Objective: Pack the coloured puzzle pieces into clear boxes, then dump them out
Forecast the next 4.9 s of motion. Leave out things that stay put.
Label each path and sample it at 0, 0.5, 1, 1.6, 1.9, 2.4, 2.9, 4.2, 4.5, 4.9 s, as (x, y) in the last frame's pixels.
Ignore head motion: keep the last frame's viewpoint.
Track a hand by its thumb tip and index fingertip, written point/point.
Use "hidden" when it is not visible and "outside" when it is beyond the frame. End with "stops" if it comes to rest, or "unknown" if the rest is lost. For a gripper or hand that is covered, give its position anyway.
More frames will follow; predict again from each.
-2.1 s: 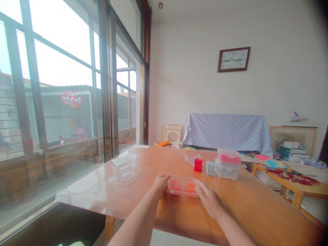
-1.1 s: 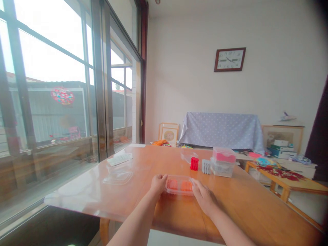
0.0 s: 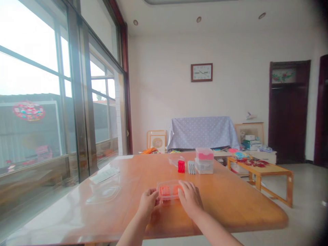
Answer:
clear box of orange puzzle pieces: (170, 191) (200, 187) (211, 177) (213, 175) (215, 177) stops
left hand: (162, 191)/(160, 192) (178, 188)/(177, 190) (172, 190)/(172, 192) (173, 191)/(173, 194) (172, 192)/(173, 194) (171, 196)/(173, 196) (168, 172)/(168, 171) (166, 165)/(168, 160) (176, 165)/(179, 163) (175, 165)/(174, 166)
right hand: (182, 191)/(179, 183) (196, 195)/(190, 191) (210, 182)/(203, 180) (210, 181)/(204, 174) (194, 180)/(190, 176) (173, 184)/(176, 189) (174, 182)/(176, 187) (175, 182)/(175, 186) stops

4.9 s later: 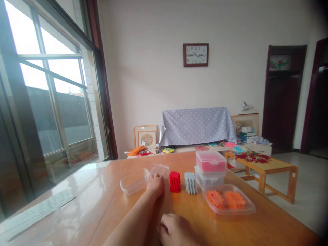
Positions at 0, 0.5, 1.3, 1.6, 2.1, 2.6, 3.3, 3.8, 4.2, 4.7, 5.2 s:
clear plastic box: (135, 182) (135, 182) (87, 213) (93, 205) (146, 228) (152, 230) (159, 232) (164, 235) stops
small clear plastic lid: (159, 173) (144, 189) (110, 244) (110, 244) (110, 244) (112, 230) (87, 225) stops
left hand: (164, 180)/(163, 181) (150, 197)/(145, 199) (107, 215)/(108, 204) (111, 209)/(115, 202) outside/(172, 242) outside (127, 234)/(134, 230) (142, 206)/(143, 195) (166, 199)/(164, 175) (174, 195)/(170, 171) (173, 194)/(171, 172)
right hand: (163, 228)/(161, 231) (162, 229)/(164, 237) (162, 231)/(166, 241) (160, 228)/(166, 239) (167, 209)/(167, 208) unknown

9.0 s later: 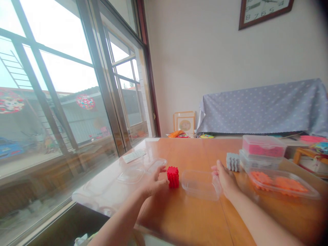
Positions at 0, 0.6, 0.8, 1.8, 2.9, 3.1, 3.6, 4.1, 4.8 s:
red puzzle piece: hidden hidden (172, 170) (200, 173) (205, 185) (206, 187) stops
red puzzle piece: hidden hidden hidden hidden hidden hidden (173, 170) (179, 165) (204, 182)
left hand: (168, 182)/(167, 169) (166, 175)/(170, 161) (167, 175)/(170, 163) (197, 177)/(197, 168) unknown

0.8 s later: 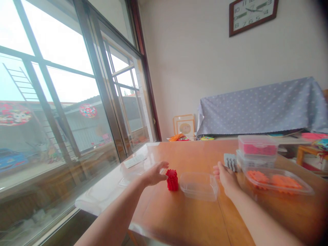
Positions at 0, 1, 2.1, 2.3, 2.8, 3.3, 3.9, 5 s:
red puzzle piece: (171, 173) (197, 174) (204, 187) (206, 189) stops
red puzzle piece: hidden hidden hidden hidden (172, 173) (177, 168) (203, 183) (205, 184)
left hand: (166, 178)/(169, 166) (194, 178)/(194, 169) unknown
right hand: (219, 163)/(215, 168) (220, 162)/(216, 167) (217, 166)/(215, 170) (216, 166)/(215, 171) (214, 167)/(214, 172) (214, 167)/(214, 172) (216, 166)/(215, 171) (212, 171)/(214, 176)

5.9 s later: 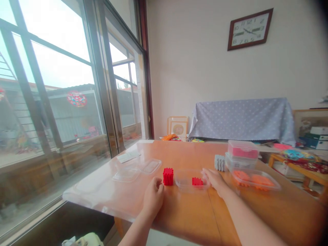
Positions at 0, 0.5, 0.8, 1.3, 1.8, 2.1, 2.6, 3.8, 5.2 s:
red puzzle piece: hidden hidden hidden hidden hidden hidden hidden (169, 169) (195, 187)
left hand: (161, 186)/(162, 183) (160, 185)/(162, 185) (160, 185)/(162, 185) (160, 185)/(162, 185) (160, 185)/(162, 185) (161, 184)/(163, 185) (160, 185)/(163, 185) (161, 185)/(163, 186) (164, 182)/(163, 190)
right hand: (204, 170)/(204, 175) (204, 174)/(206, 175) (196, 177)/(197, 176) (196, 186)/(199, 185) (194, 182)/(197, 182) (196, 185)/(198, 185) (198, 182)/(199, 183) (172, 174)/(168, 166) (195, 185)/(195, 186)

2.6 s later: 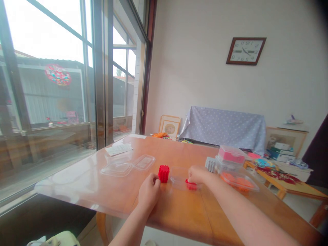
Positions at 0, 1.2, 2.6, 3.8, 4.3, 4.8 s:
red puzzle piece: hidden (167, 166) (191, 185) stops
right hand: (192, 181)/(193, 181) (169, 171)/(165, 163) (190, 183)/(189, 184) (191, 181)/(192, 181) (192, 185)/(189, 181) (179, 186)/(182, 185)

